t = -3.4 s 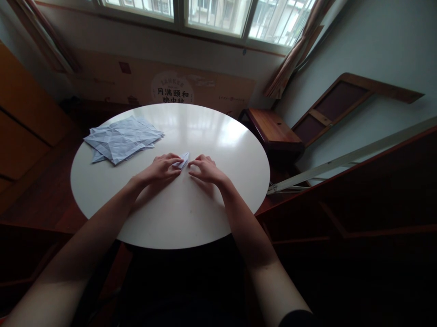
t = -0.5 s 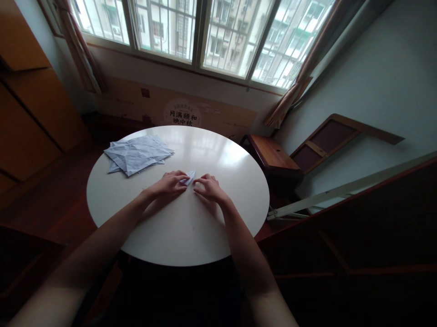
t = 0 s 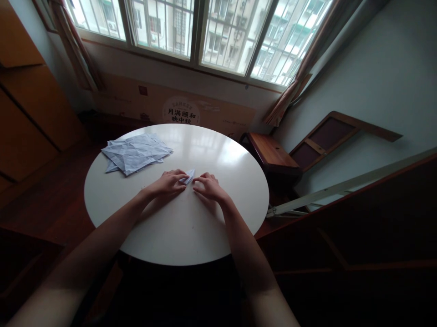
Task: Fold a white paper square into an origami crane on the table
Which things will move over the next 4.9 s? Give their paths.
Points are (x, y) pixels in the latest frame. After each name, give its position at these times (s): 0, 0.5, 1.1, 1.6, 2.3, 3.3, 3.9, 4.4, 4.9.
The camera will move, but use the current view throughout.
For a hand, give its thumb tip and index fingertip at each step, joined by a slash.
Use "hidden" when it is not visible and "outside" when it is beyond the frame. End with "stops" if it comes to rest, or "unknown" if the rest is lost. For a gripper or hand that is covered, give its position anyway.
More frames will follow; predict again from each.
folded white origami paper: (188, 177) (188, 178) (188, 177) (188, 177) (190, 180) (187, 178) (192, 168) stops
left hand: (185, 187)/(189, 178) (185, 187)/(189, 179) (185, 187)/(189, 179) (186, 186)/(191, 179) (188, 189)/(192, 181) (185, 183)/(185, 178) (188, 172)/(186, 169) (189, 171)/(188, 168) (194, 175)/(191, 173)
right hand: (193, 189)/(192, 181) (193, 189)/(192, 181) (193, 188)/(192, 181) (196, 183)/(194, 178) (195, 183)/(193, 176) (193, 184)/(189, 178) (192, 172)/(198, 170) (189, 173)/(191, 171) (191, 175)/(197, 174)

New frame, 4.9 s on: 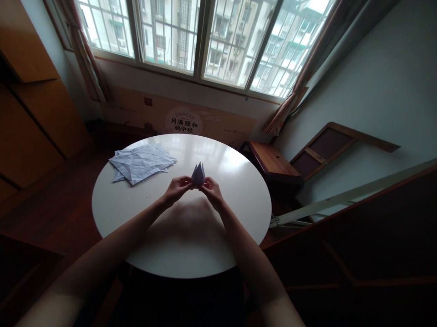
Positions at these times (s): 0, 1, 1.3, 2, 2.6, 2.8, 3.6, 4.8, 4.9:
folded white origami paper: (198, 177) (196, 178) (196, 177) (195, 180) (194, 182) (195, 185) (195, 183) (195, 186) (195, 187)
left hand: (198, 186)/(195, 183) (194, 180)/(193, 178) (195, 183)/(190, 174) (196, 187)/(196, 187) (196, 187)/(193, 180) (198, 191)/(195, 182) (195, 188)/(189, 186) (196, 191)/(196, 183) (196, 191)/(197, 184)
right hand: (195, 186)/(201, 184) (195, 185)/(200, 182) (195, 185)/(202, 174) (196, 186)/(200, 184) (198, 185)/(195, 186) (197, 186)/(196, 186) (197, 186)/(199, 185) (198, 185)/(200, 182) (197, 186)/(200, 179)

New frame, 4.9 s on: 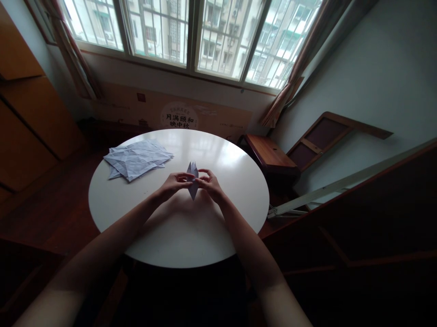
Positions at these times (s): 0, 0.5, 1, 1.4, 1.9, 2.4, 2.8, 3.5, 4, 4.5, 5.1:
left hand: (194, 184)/(194, 177) (196, 184)/(193, 174) (195, 179)/(193, 174) (195, 181)/(193, 173) (196, 183)/(196, 175) (197, 181)/(194, 187) (195, 180)/(196, 184) (196, 181)/(193, 181) (199, 189)/(197, 183) (195, 180)/(192, 175) (195, 180)/(193, 172)
right hand: (195, 179)/(198, 172) (193, 181)/(196, 169) (194, 178)/(196, 185) (194, 179)/(196, 185) (193, 179)/(195, 188) (193, 179)/(199, 188) (192, 179)/(197, 189) (195, 178)/(200, 187) (196, 176)/(197, 184) (193, 179)/(193, 180) (195, 179)/(201, 161)

